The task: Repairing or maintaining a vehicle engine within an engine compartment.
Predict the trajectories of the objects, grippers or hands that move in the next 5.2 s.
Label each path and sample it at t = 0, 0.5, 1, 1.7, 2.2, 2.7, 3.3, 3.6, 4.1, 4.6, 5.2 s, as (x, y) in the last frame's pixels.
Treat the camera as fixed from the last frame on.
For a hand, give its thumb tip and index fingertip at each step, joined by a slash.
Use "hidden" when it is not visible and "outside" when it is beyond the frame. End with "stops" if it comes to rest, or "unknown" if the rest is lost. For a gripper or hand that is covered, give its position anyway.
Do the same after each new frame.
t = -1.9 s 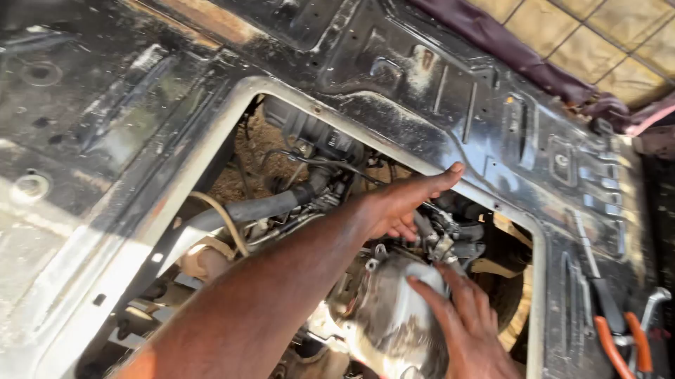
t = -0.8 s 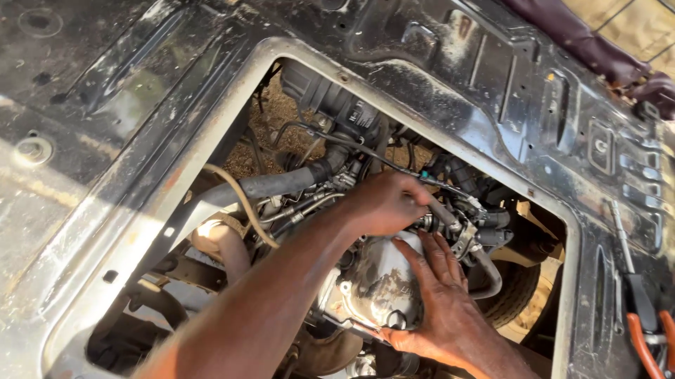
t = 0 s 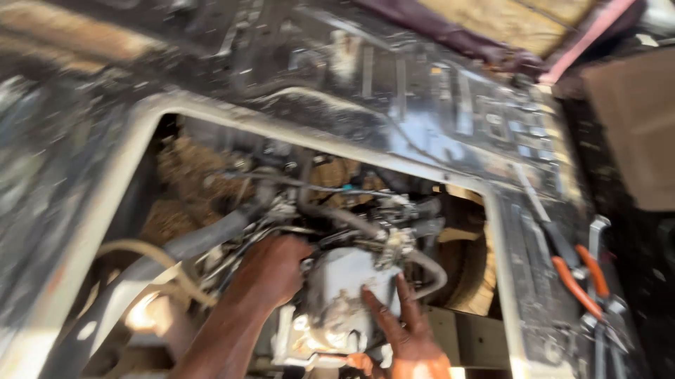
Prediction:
small metal bolt: hidden hidden hidden (364, 256) (310, 263) hidden hidden hidden hidden (299, 259) (308, 266)
left hand: (283, 269)/(309, 251) (280, 275)/(289, 269) (287, 261)/(299, 254) (287, 265)/(288, 260) (281, 276)/(278, 268) (287, 276)/(277, 271) (286, 272)/(277, 267) (285, 272)/(276, 268) (316, 268)/(313, 267) (291, 272)/(293, 258) (302, 278)/(309, 266)
right hand: (344, 356)/(358, 288) (443, 362)/(452, 334) (581, 369)/(578, 352) (392, 275)/(385, 260) (322, 267)/(316, 262) (315, 268)/(322, 261) (320, 266)/(319, 261) (315, 268)/(319, 268) (487, 319)/(486, 301) outside outside/(483, 365)

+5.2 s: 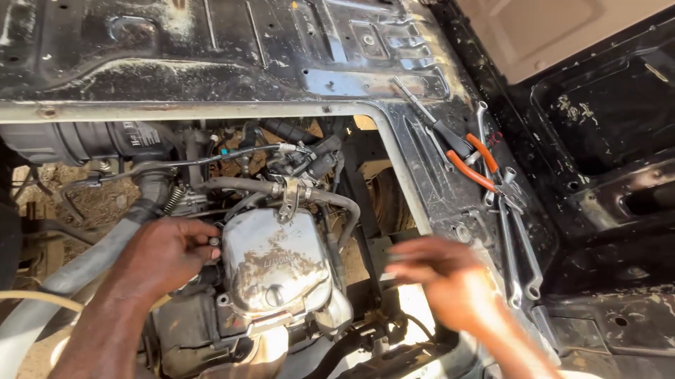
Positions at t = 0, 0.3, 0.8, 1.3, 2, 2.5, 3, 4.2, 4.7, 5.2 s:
small metal bolt: (387, 277) (327, 266) hidden hidden hidden hidden hidden hidden hidden hidden
left hand: (211, 255)/(216, 240) (206, 258)/(214, 239) (208, 259)/(213, 240) (211, 254)/(209, 241) (205, 250)/(210, 245) (202, 258)/(202, 256) (210, 258)/(211, 247) (209, 260)/(207, 249) stops
right hand: (408, 266)/(402, 251) (330, 272)/(332, 261) (338, 280)/(327, 270) (332, 283)/(326, 269) (326, 284)/(325, 273) (390, 258)/(388, 246) (495, 213)/(490, 208) (315, 220)/(313, 214) (317, 225)/(303, 208) (324, 216)/(309, 210)

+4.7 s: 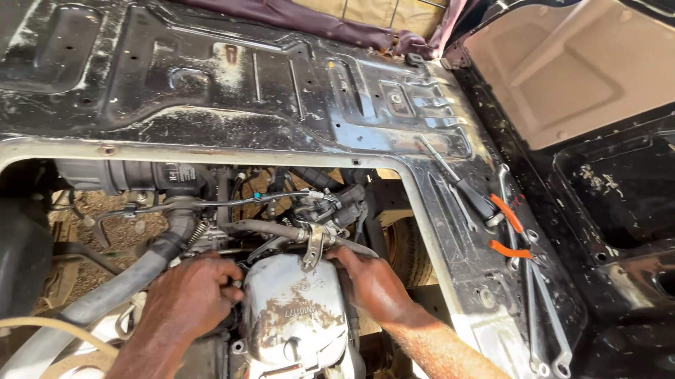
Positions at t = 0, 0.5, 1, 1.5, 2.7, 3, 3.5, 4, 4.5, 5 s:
left hand: (235, 295)/(236, 284) (235, 299)/(233, 287) (231, 293)/(239, 287) (233, 294)/(241, 282) (215, 298)/(206, 310) (185, 309)/(165, 315) (184, 311)/(181, 306) (187, 313)/(197, 313) (192, 313)/(203, 300) (215, 290)/(215, 292)
right hand: (344, 274)/(332, 256) (350, 264)/(334, 256) (344, 268)/(335, 255) (347, 262)/(346, 260) (564, 265)/(567, 265) (270, 356)/(262, 343) (244, 353)/(239, 349) (233, 364)/(238, 356) (291, 279)/(292, 268) (470, 194)/(476, 184)

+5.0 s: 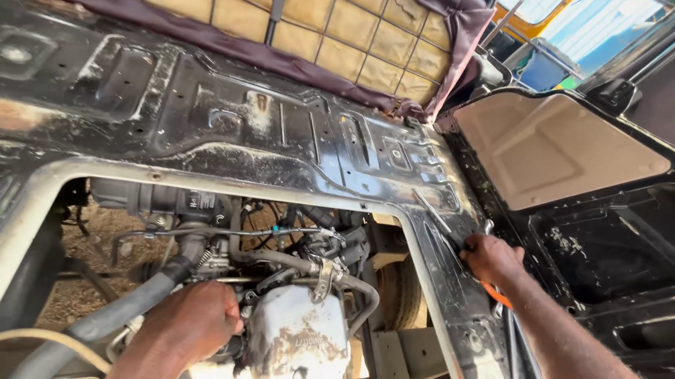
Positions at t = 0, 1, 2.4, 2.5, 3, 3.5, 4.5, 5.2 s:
black-handled socket driver: (448, 233) (347, 340) (293, 343) (295, 347) (298, 347) (306, 334) (309, 326) (296, 338)
ratchet with red and black handle: hidden hidden hidden hidden hidden outside (380, 359) (331, 358)
left hand: (225, 328)/(224, 330) (244, 323)/(269, 282) outside/(301, 350) outside/(301, 347) outside/(306, 351) outside/(310, 358) outside/(305, 358) outside/(316, 354)
right hand: (459, 253)/(463, 244) (398, 335)/(373, 327) (348, 366)/(306, 365) (348, 370)/(307, 368) (344, 359)/(316, 362) (331, 369)/(310, 302) (368, 341)/(347, 293) outside/(292, 358)

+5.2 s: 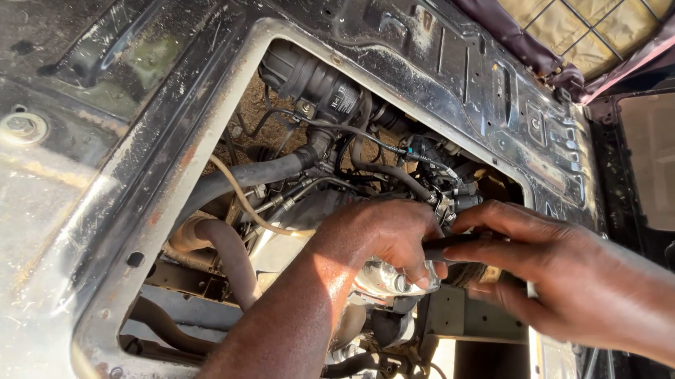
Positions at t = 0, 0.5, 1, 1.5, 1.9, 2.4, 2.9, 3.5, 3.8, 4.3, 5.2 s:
black-handled socket driver: (443, 248) (432, 253) (442, 244) (446, 242) (451, 235) (450, 245) (457, 241) (457, 242) (455, 232) (450, 244) (444, 239)
ratchet with red and black handle: (489, 276) (501, 285) (512, 293) (480, 239) (484, 231) (470, 189) (512, 287) (479, 238) (516, 284) (461, 236) (432, 161)
left hand: (423, 291)/(439, 274) (426, 290)/(437, 262) (412, 286)/(426, 268) (431, 291)/(438, 275) (443, 289)/(439, 266) (445, 287)/(450, 267) (453, 289)/(460, 269) (452, 283)/(462, 254) (450, 278)/(455, 258) (454, 282)/(459, 258) (444, 244)/(465, 245)
right hand: (486, 296)/(447, 260) (463, 280)/(444, 263) (454, 276)/(444, 247) (462, 257)/(444, 227) (478, 268)/(479, 246) (472, 258)/(453, 227) (482, 270)/(481, 243) (482, 269)/(477, 247) (479, 261)/(476, 235) (484, 250)/(460, 231) (476, 259)/(462, 227)

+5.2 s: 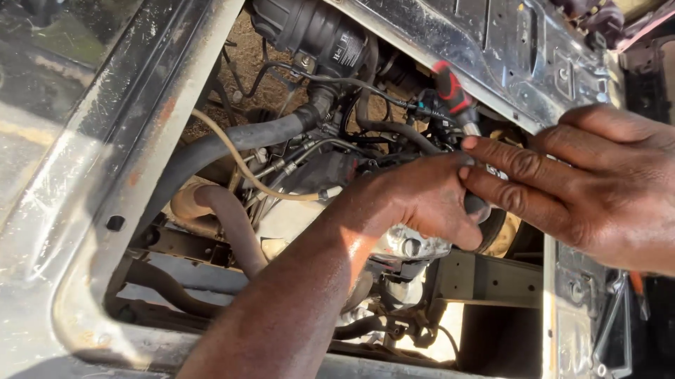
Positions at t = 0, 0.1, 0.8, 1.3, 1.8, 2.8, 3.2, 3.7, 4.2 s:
black-handled socket driver: (476, 204) (481, 193) (492, 209) (484, 210) (476, 214) (477, 215) (482, 216) (486, 216) hidden
ratchet with red and black handle: (464, 118) (503, 186) (517, 207) (504, 204) (499, 212) (510, 155) (501, 141) (513, 145) (448, 166)
left hand: (477, 208)/(500, 210) (477, 252)/(485, 224) (481, 247)/(496, 221) (477, 254)/(483, 230) (467, 257)/(474, 226) (472, 266)/(488, 235) (472, 262)/(483, 235) (465, 271)/(474, 246) (468, 266)/(481, 239)
right hand: (511, 225)/(496, 191) (507, 224)/(491, 190) (518, 227)/(513, 219) (519, 221)/(501, 200) (512, 245)/(502, 222) (514, 243)/(489, 218) (520, 240)/(477, 208) (519, 242)/(491, 191) (540, 264)/(471, 230)

